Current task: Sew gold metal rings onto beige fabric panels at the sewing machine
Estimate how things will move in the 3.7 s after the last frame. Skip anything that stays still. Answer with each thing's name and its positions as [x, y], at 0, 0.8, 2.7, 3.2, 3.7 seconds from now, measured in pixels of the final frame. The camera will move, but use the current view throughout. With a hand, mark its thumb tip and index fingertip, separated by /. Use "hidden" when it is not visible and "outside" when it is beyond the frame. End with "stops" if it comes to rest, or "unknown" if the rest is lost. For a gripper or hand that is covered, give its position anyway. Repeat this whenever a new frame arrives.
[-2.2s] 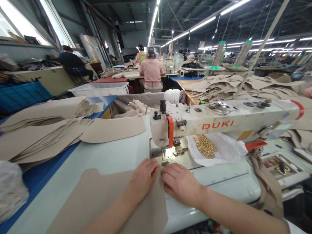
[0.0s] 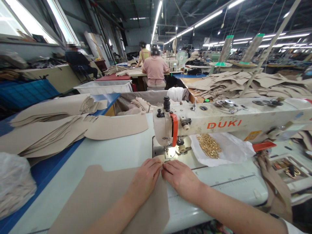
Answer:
beige fabric panel: [115, 198] [126, 181] [126, 175] stops
left hand: [161, 165]/[164, 167] [166, 154]/[170, 156] unknown
right hand: [164, 177]/[162, 174] [169, 164]/[168, 161] stops

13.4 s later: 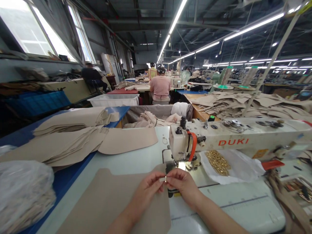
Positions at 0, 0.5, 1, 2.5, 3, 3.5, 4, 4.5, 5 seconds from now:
beige fabric panel: [116, 203] [116, 203] [116, 203] [116, 204] [127, 209] stops
gold ring with beige fabric loop: [165, 179] [164, 187] [166, 184] [170, 188] [172, 178] [172, 176] hidden hidden hidden
left hand: [164, 179]/[165, 178] [163, 189]/[161, 188] [164, 187]/[160, 189] [155, 175]/[154, 169] [162, 182]/[163, 179] [170, 178]/[172, 184] [169, 177]/[173, 182] stops
right hand: [167, 179]/[167, 180] [163, 195]/[166, 185] [171, 186]/[170, 189] [173, 187]/[175, 191] [172, 179]/[175, 180] [174, 179]/[175, 184] [187, 199]/[182, 200] [176, 194]/[174, 188] [176, 194]/[173, 189]

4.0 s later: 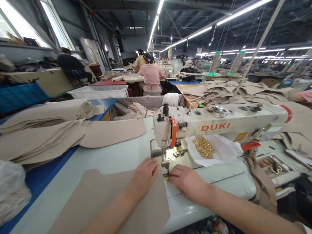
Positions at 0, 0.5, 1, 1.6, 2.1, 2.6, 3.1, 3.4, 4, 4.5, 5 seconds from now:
beige fabric panel: [113, 201] [114, 199] [115, 198] [115, 197] [115, 196] [116, 196] [113, 199] [113, 200] [123, 188] [125, 186] [127, 183]
left hand: [155, 165]/[159, 169] [156, 165]/[159, 168] [157, 165]/[159, 169] [157, 163]/[159, 168] [158, 163]/[160, 169] [159, 163]/[160, 169] [158, 165]/[162, 168] [158, 170]/[163, 171] [162, 162]/[167, 162] [163, 164]/[169, 163] [163, 159]/[167, 160]
right hand: [172, 183]/[167, 184] [162, 180]/[160, 175] [162, 179]/[159, 176] [162, 184]/[161, 183] [161, 184]/[161, 183] [161, 180]/[160, 177] [161, 179]/[160, 176] [161, 180]/[161, 177] [165, 171]/[165, 169] [166, 171]/[165, 168] [168, 167]/[167, 164]

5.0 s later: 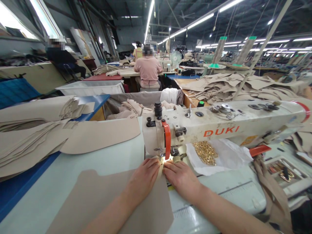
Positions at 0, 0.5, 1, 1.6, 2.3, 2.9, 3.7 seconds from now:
beige fabric panel: [113, 201] [114, 201] [114, 196] [115, 191] [110, 201] [111, 198] [111, 198]
left hand: [158, 167]/[163, 168] [159, 166]/[163, 167] [159, 164]/[163, 166] [158, 162]/[162, 163] stops

